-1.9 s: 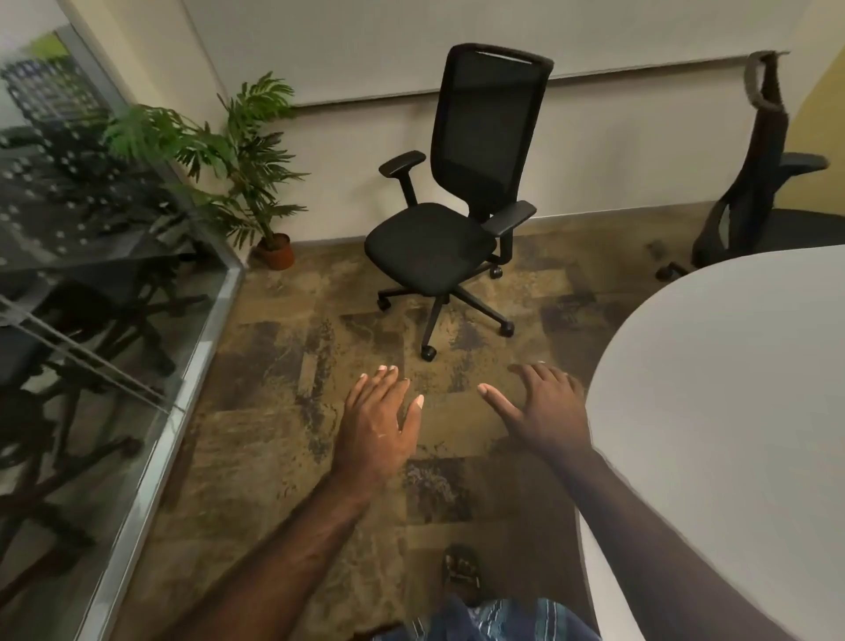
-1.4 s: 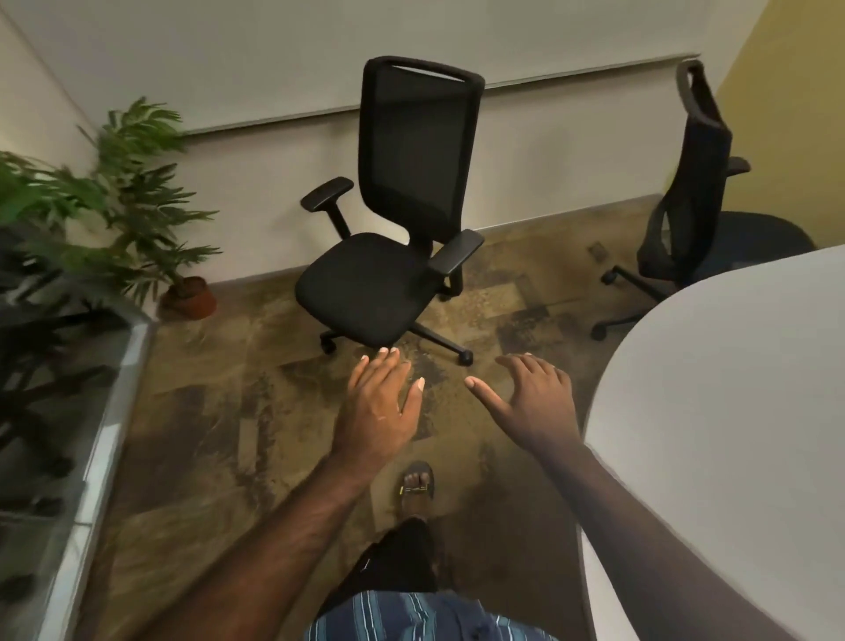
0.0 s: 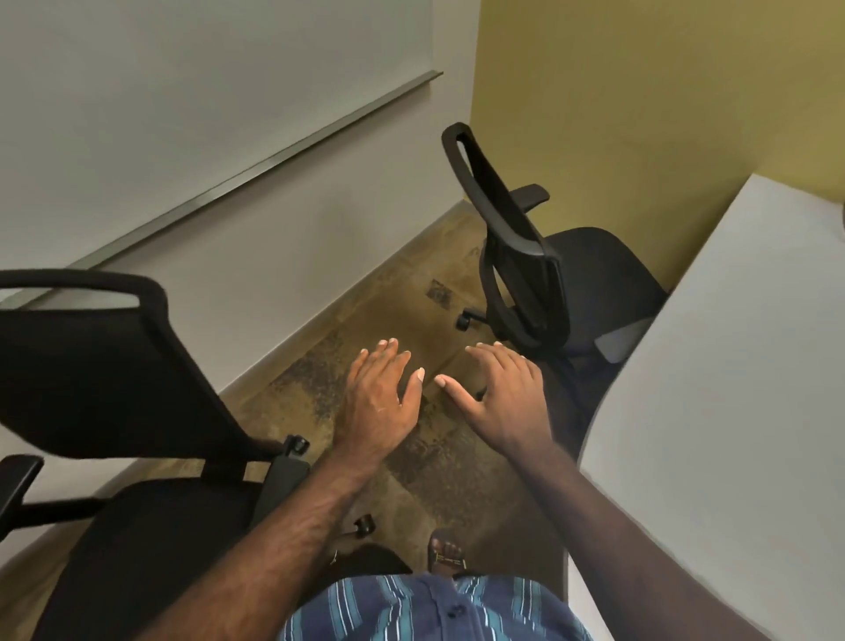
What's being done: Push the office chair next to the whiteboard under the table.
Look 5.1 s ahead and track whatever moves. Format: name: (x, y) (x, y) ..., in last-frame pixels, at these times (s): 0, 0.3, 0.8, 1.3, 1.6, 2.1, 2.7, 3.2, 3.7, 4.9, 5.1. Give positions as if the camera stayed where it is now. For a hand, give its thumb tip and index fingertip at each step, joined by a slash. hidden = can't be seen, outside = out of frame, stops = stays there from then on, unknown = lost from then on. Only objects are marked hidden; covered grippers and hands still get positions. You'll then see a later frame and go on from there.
black mesh office chair: (552, 278) (552, 278) (552, 278) (552, 278) (533, 254) (525, 264) (528, 265) (539, 263) (569, 250) (608, 253) (619, 256)
left hand: (414, 375)/(402, 358) (425, 295)/(416, 284) (437, 182)/(434, 171) (482, 160)/(482, 152) (487, 128)/(468, 149) (496, 149)/(487, 157) (479, 146)/(481, 162) (500, 138)/(489, 154) (547, 119)/(537, 134) (622, 106)/(611, 124) (638, 106)/(628, 126)
right hand: (442, 376)/(469, 354) (439, 281)/(467, 266) (452, 193)/(482, 179) (463, 185)/(499, 176) (455, 184)/(498, 169) (449, 176)/(498, 169) (440, 165)/(492, 179) (456, 152)/(503, 176) (501, 124)/(540, 164) (593, 96)/(592, 140) (608, 101)/(610, 141)

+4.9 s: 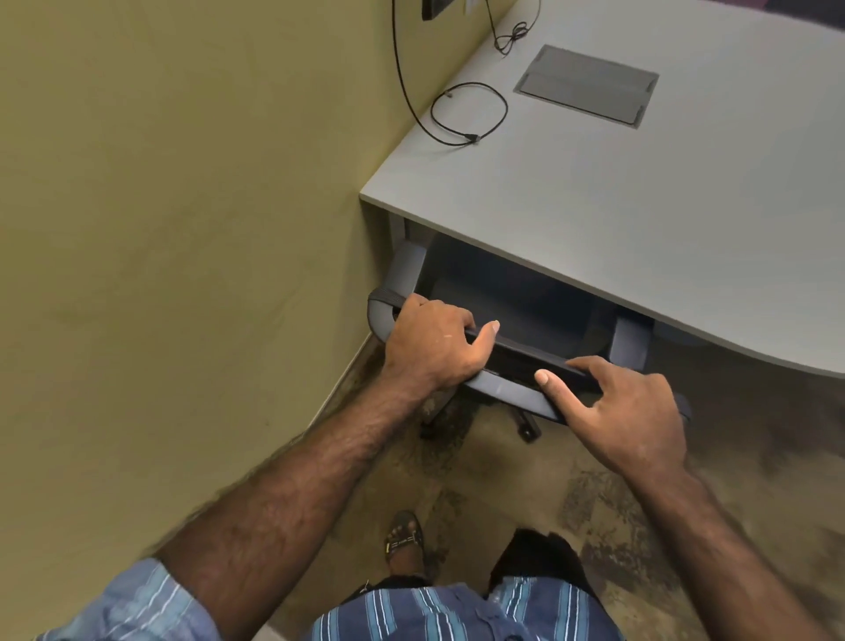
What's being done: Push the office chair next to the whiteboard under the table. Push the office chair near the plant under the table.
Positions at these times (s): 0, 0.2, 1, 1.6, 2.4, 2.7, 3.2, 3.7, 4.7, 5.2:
black mesh office chair: (518, 341) (514, 322) (526, 264) (504, 231) (507, 245) (493, 254) (477, 265) stops
left hand: (496, 318)/(468, 335) (494, 294)/(466, 310) (508, 222)/(486, 241) (487, 183)/(460, 213) (504, 199)/(476, 225) (535, 241)/(513, 248) (590, 326)/(606, 290) (702, 513)/(740, 480) outside outside
right hand: (542, 366)/(567, 365) (535, 339)/(556, 337) (545, 263)/(565, 268) (523, 220)/(544, 232) (547, 224)/(562, 243) (542, 254)/(564, 252) (569, 369)/(601, 359) (694, 568)/(728, 578) outside outside

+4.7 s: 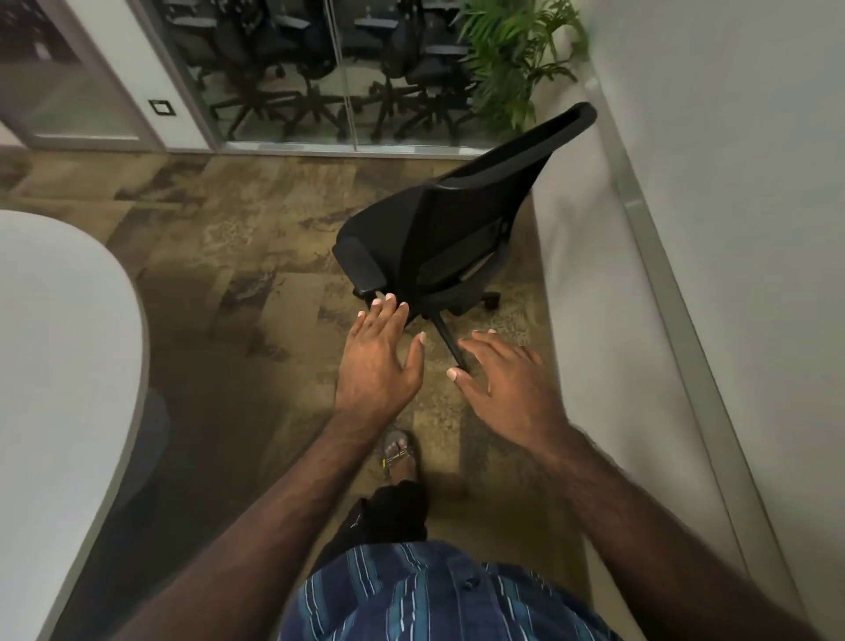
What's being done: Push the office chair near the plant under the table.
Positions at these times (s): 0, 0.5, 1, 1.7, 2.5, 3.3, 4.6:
black mesh office chair: (442, 231) (442, 231) (450, 238) (443, 255) (443, 253) (412, 265) (310, 334)
left hand: (418, 336)/(400, 303) (451, 216)/(438, 190) (460, 160)/(457, 175) (461, 164)/(456, 188) (484, 160)/(456, 192) (421, 198)/(411, 202) (354, 221)/(351, 268)
right hand: (454, 369)/(463, 338) (462, 248)/(476, 211) (469, 182)/(478, 159) (507, 141)/(507, 145) (519, 119)/(516, 136) (472, 130)/(478, 150) (342, 206)/(343, 217)

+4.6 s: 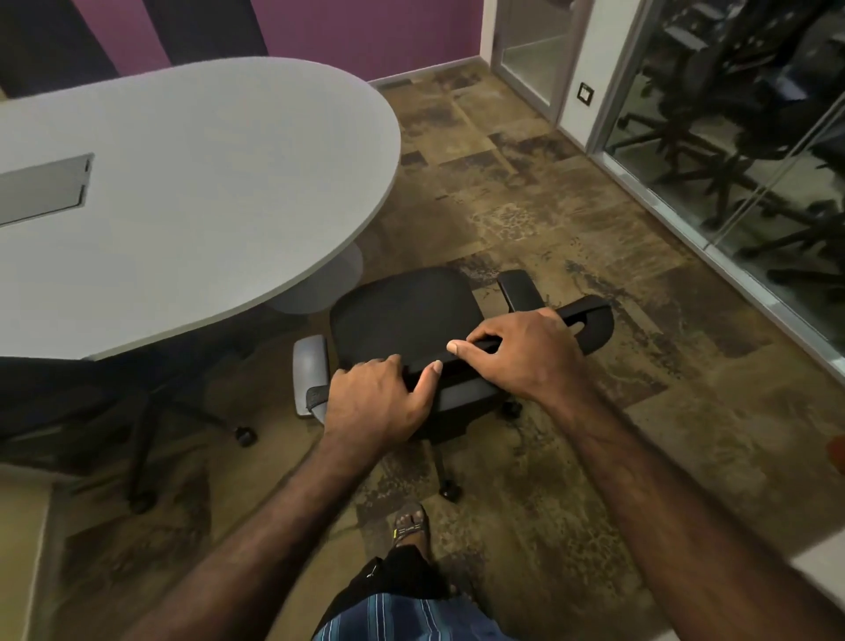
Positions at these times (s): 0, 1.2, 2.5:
black mesh office chair: (433, 359) (264, 287) (283, 242)
left hand: (439, 363)/(400, 389) (231, 247)/(219, 280) (235, 207)/(232, 240)
right hand: (449, 340)/(468, 340) (243, 227)/(278, 240) (251, 197)/(283, 211)

